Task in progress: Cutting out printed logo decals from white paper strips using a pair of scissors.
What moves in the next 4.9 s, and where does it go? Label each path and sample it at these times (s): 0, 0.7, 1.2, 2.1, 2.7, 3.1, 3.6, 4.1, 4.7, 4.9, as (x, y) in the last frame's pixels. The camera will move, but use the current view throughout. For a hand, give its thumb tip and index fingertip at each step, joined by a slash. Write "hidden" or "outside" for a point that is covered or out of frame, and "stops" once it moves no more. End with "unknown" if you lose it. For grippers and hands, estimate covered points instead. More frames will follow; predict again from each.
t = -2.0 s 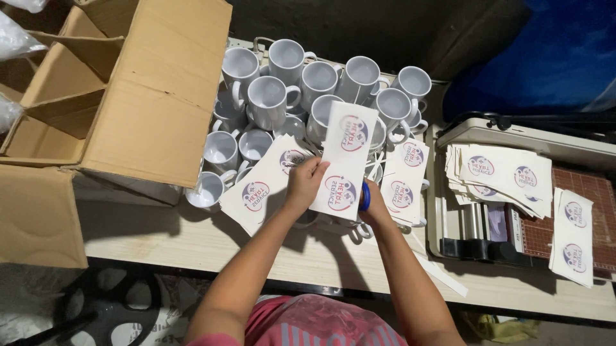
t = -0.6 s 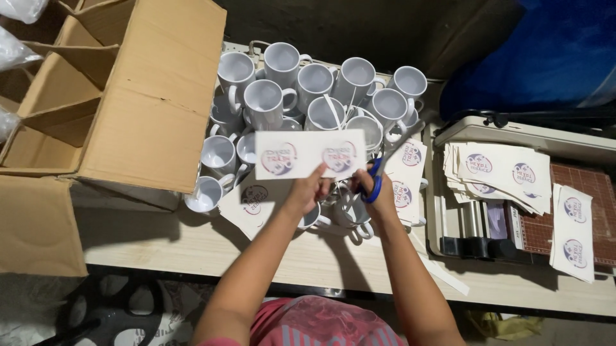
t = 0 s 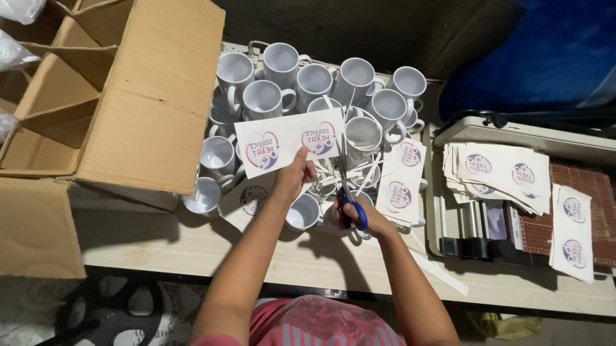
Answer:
blue-handled scissors: (346, 190) (345, 189) (348, 182) (366, 169) (340, 197) (338, 196) (336, 194) (341, 190) (352, 197) (351, 198)
white paper strip with two logos: (291, 141) (293, 140) (302, 151) (319, 133) (309, 108) (311, 110) (311, 111) (324, 126) (336, 140) (336, 139)
left hand: (304, 148)/(312, 153) (306, 148)/(314, 155) (314, 157)/(319, 167) (310, 151)/(306, 152) (292, 124)/(287, 134) (295, 125)/(291, 134) (293, 126)/(291, 135) (306, 139)/(304, 147) (320, 151)/(316, 158) (320, 152)/(318, 157)
right hand: (348, 208)/(336, 210) (340, 198)/(341, 210) (346, 195)/(341, 206) (345, 182)/(348, 183) (345, 220)/(331, 218) (343, 216)/(336, 220) (340, 216)/(334, 221) (341, 206)/(335, 213) (337, 196)/(339, 206) (340, 195)/(338, 207)

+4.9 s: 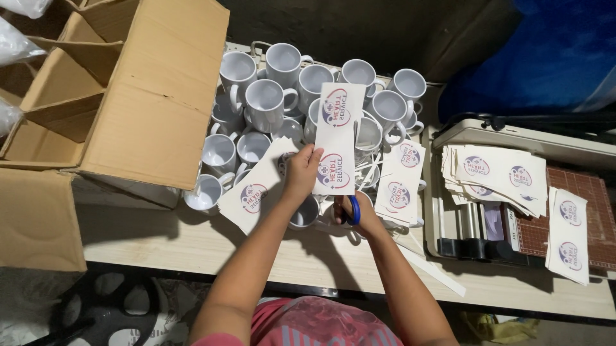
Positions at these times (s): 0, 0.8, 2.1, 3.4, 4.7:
blue-handled scissors: (351, 197) (362, 190) (416, 179) (424, 169) (421, 172)
white paper strip with two logos: (337, 138) (343, 159) (395, 167) (415, 172) (415, 167)
left hand: (322, 151)/(319, 156) (327, 168)/(326, 173) (377, 175)/(373, 180) (389, 169)/(393, 159) (308, 176)/(293, 155)
right hand: (341, 194)/(338, 205) (347, 185)/(338, 183) (393, 188)/(391, 184) (404, 179)/(426, 180) (411, 189)/(424, 183)

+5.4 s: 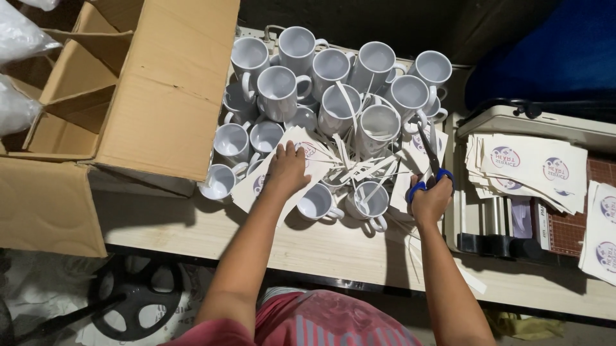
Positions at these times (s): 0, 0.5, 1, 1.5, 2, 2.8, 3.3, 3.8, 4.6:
blue-handled scissors: (433, 166) (433, 165) (442, 163) (410, 130) (418, 125) (435, 111) (411, 76) (393, 85) (388, 81)
white paper strip with two logos: (274, 175) (276, 173) (286, 131) (342, 142) (360, 140) (351, 104) (332, 70) (317, 43) (328, 29)
left hand: (309, 178)/(299, 146) (307, 170)/(303, 141) (287, 137)/(284, 116) (349, 159)/(361, 145) (373, 180)/(367, 175) (355, 120)/(356, 122) (358, 83)/(362, 87) (350, 48)/(357, 56) (362, 31)/(367, 47)
right hand: (423, 182)/(436, 177) (422, 182)/(438, 175) (419, 170)/(445, 169) (396, 140)/(382, 147) (389, 141)/(395, 141) (405, 123)/(412, 120) (386, 92)/(390, 90) (383, 95)/(373, 102) (381, 93)/(377, 107)

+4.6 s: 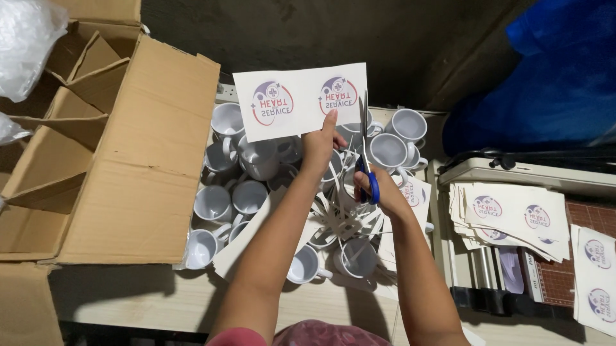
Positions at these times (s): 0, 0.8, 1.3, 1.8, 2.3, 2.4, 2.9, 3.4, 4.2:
blue-handled scissors: (365, 160) (368, 167) (365, 172) (356, 188) (392, 176) (390, 182) (358, 213) (351, 223) (331, 246)
white paper strip with two logos: (302, 101) (309, 125) (309, 129) (293, 111) (330, 125) (338, 127) (333, 86) (334, 113) (320, 143)
left hand: (334, 112)/(341, 124) (341, 140)/(344, 154) (339, 148)/(340, 154) (327, 122)/(332, 120) (334, 162)/(334, 162) (333, 162)/(332, 160) (311, 125)/(305, 136) (310, 151)/(304, 161) (297, 178)/(289, 189)
right hand: (358, 174)/(356, 182) (360, 181)/(357, 193) (360, 186)/(357, 198) (361, 207)/(346, 210) (391, 193)/(372, 194) (383, 195)/(371, 196) (361, 235)/(351, 235) (353, 246)/(341, 246) (326, 263)/(324, 268)

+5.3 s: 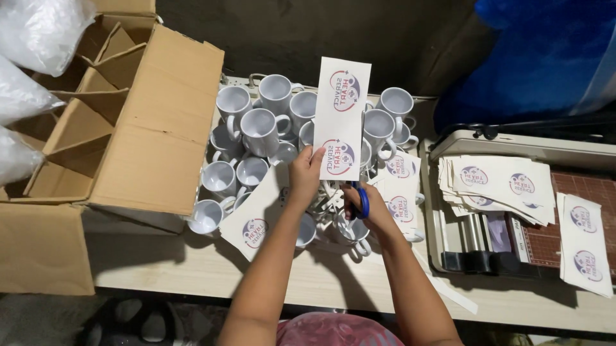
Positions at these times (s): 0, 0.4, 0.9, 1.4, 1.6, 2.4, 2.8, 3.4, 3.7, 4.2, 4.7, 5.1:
blue-handled scissors: (357, 187) (374, 193) (379, 191) (369, 188) (362, 184) (381, 151) (377, 156) (351, 196) (353, 195) (352, 194) (352, 187) (350, 194)
white paper strip with two logos: (341, 119) (355, 133) (358, 143) (347, 148) (341, 150) (313, 165) (304, 152) (301, 142) (303, 143) (304, 149) stops
left hand: (323, 150)/(322, 156) (336, 163)/(333, 170) (340, 171)/(333, 181) (329, 175)/(325, 182) (321, 175)/(316, 183) (262, 157)/(276, 171) (321, 168)/(324, 176) (312, 146)/(318, 152) (314, 147)/(320, 151) (316, 153)/(322, 159) (316, 160)/(320, 171) (315, 164)/(317, 172)
right hand: (345, 188)/(344, 194) (363, 187)/(356, 191) (359, 184)/(355, 187) (350, 177)/(343, 178) (348, 173)/(340, 173) (357, 161)/(361, 159) (352, 163)/(352, 163) (349, 218)/(339, 213) (349, 213)/(343, 215) (347, 209)/(342, 214) (348, 201)/(342, 207) (342, 200)/(342, 210)

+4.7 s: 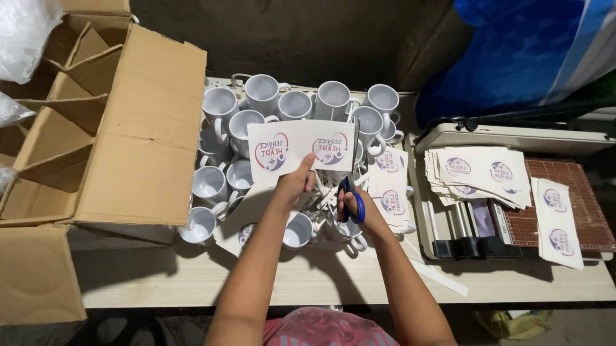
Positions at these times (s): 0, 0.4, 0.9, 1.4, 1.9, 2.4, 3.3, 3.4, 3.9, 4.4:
blue-handled scissors: (350, 180) (347, 187) (361, 169) (332, 208) (332, 200) (337, 190) (345, 195) (349, 195) (356, 193) (360, 187)
white paper strip with two logos: (301, 149) (299, 149) (314, 150) (299, 107) (306, 106) (320, 119) (325, 131) (330, 134) (334, 142) (337, 151)
left hand: (312, 155)/(316, 166) (311, 159)/(314, 168) (306, 165)/(305, 166) (284, 121)/(279, 135) (291, 120)/(285, 134) (300, 130)/(296, 143) (309, 140)/(308, 153) (312, 142)/(311, 153) (318, 150)/(320, 157) (323, 158)/(322, 171)
right hand: (348, 194)/(340, 200) (340, 194)/(340, 204) (338, 188)/(340, 187) (335, 234)/(324, 226) (327, 216)/(328, 224) (327, 204)/(328, 215) (334, 192)/(333, 198) (334, 192)/(333, 198) (337, 186)/(334, 185) (344, 180)/(339, 173)

